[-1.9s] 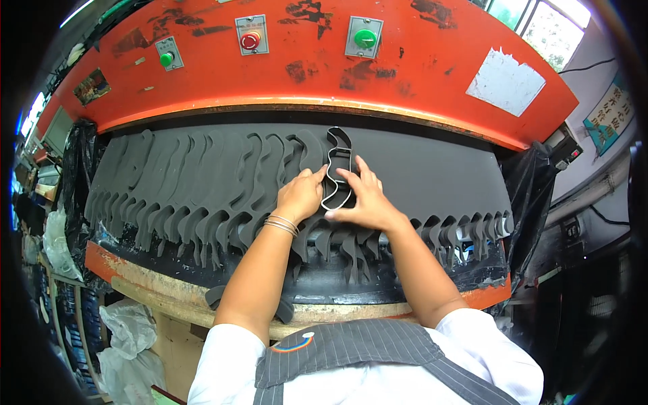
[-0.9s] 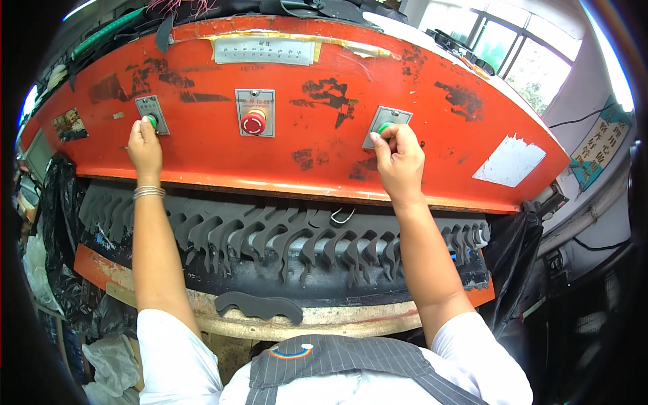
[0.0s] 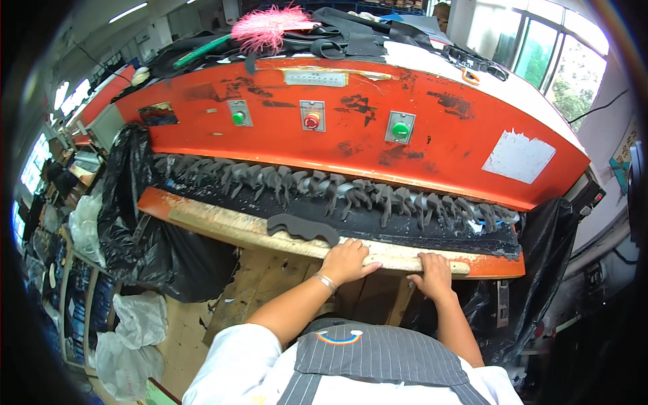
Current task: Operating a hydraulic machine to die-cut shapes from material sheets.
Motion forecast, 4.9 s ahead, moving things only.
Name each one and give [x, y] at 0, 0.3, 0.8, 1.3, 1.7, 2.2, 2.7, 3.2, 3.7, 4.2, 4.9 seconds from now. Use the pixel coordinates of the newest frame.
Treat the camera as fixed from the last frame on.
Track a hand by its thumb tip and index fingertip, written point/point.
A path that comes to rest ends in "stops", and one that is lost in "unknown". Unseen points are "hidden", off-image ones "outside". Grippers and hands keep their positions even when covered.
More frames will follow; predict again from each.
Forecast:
wavy metal cutting die: [369, 185] [369, 185] [369, 185] [369, 185] [369, 184] [390, 193] [391, 198] [391, 196] hidden hidden hidden
sliding press table with worn orange edge: [329, 228] [314, 241] [309, 244] [347, 265] [347, 265] [347, 265] [348, 276] [334, 260] [273, 252] [280, 260] [342, 260]
dark gray sheet with wavy cutouts: [329, 189] [329, 189] [329, 189] [329, 189] [329, 189] [329, 189] [351, 201] [321, 212] [321, 212] [321, 212] [343, 218]
left hand: [378, 266]/[362, 257] [372, 261]/[357, 256] [390, 260]/[371, 255] [368, 212]/[362, 208] [378, 204]/[366, 190] [369, 198]/[377, 189] [374, 196]/[380, 190] [239, 115]/[213, 110] [371, 271]/[371, 264] [392, 279]/[384, 266] [358, 272]/[338, 267]
right hand: [409, 278]/[421, 256] [407, 273]/[418, 253] [423, 277]/[435, 258] [381, 220]/[384, 209] [374, 200]/[371, 199] [385, 222]/[388, 198] [376, 234]/[393, 203] [401, 142]/[417, 132] [387, 252]/[391, 246] [406, 289]/[412, 269] [384, 286]/[398, 268]

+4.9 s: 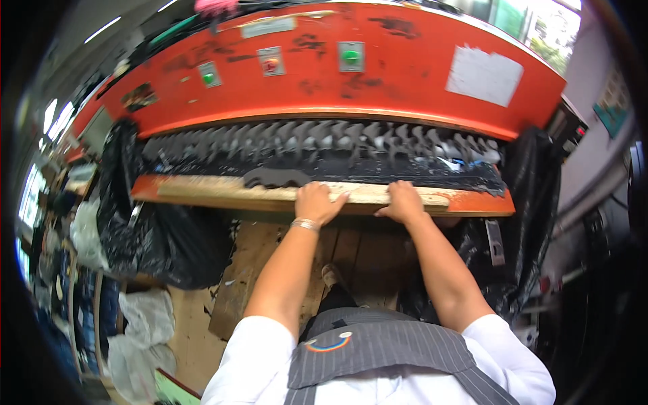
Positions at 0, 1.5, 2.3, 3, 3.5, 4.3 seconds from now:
sliding press table with worn orange edge: [324, 174] [341, 187] [334, 203] [271, 162] [269, 172] [309, 205]
dark gray sheet with wavy cutouts: [322, 137] [342, 136] [332, 144] [293, 137] stops
left hand: [346, 195]/[326, 196] [365, 128]/[370, 125] [367, 125]/[368, 117] [281, 79]/[258, 71] [418, 196]/[411, 195] [439, 215]/[410, 198]
right hand: [379, 214]/[391, 192] [379, 142]/[382, 126] [377, 148]/[385, 121] [415, 97]/[416, 85] [404, 180]/[406, 172] [450, 218]/[460, 196]

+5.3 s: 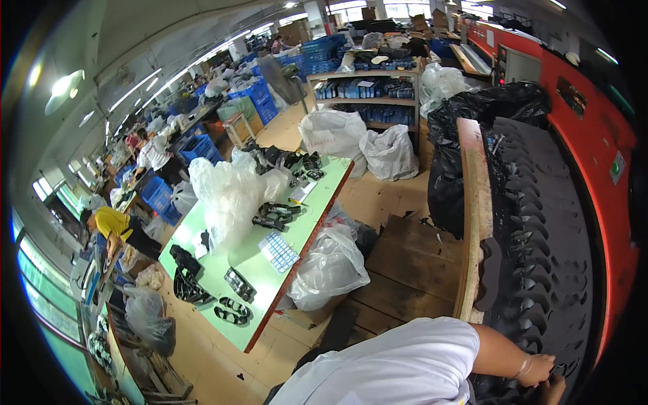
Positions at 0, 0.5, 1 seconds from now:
left hand: [532, 389]/[536, 383] [532, 390]/[548, 377] outside/[543, 400]

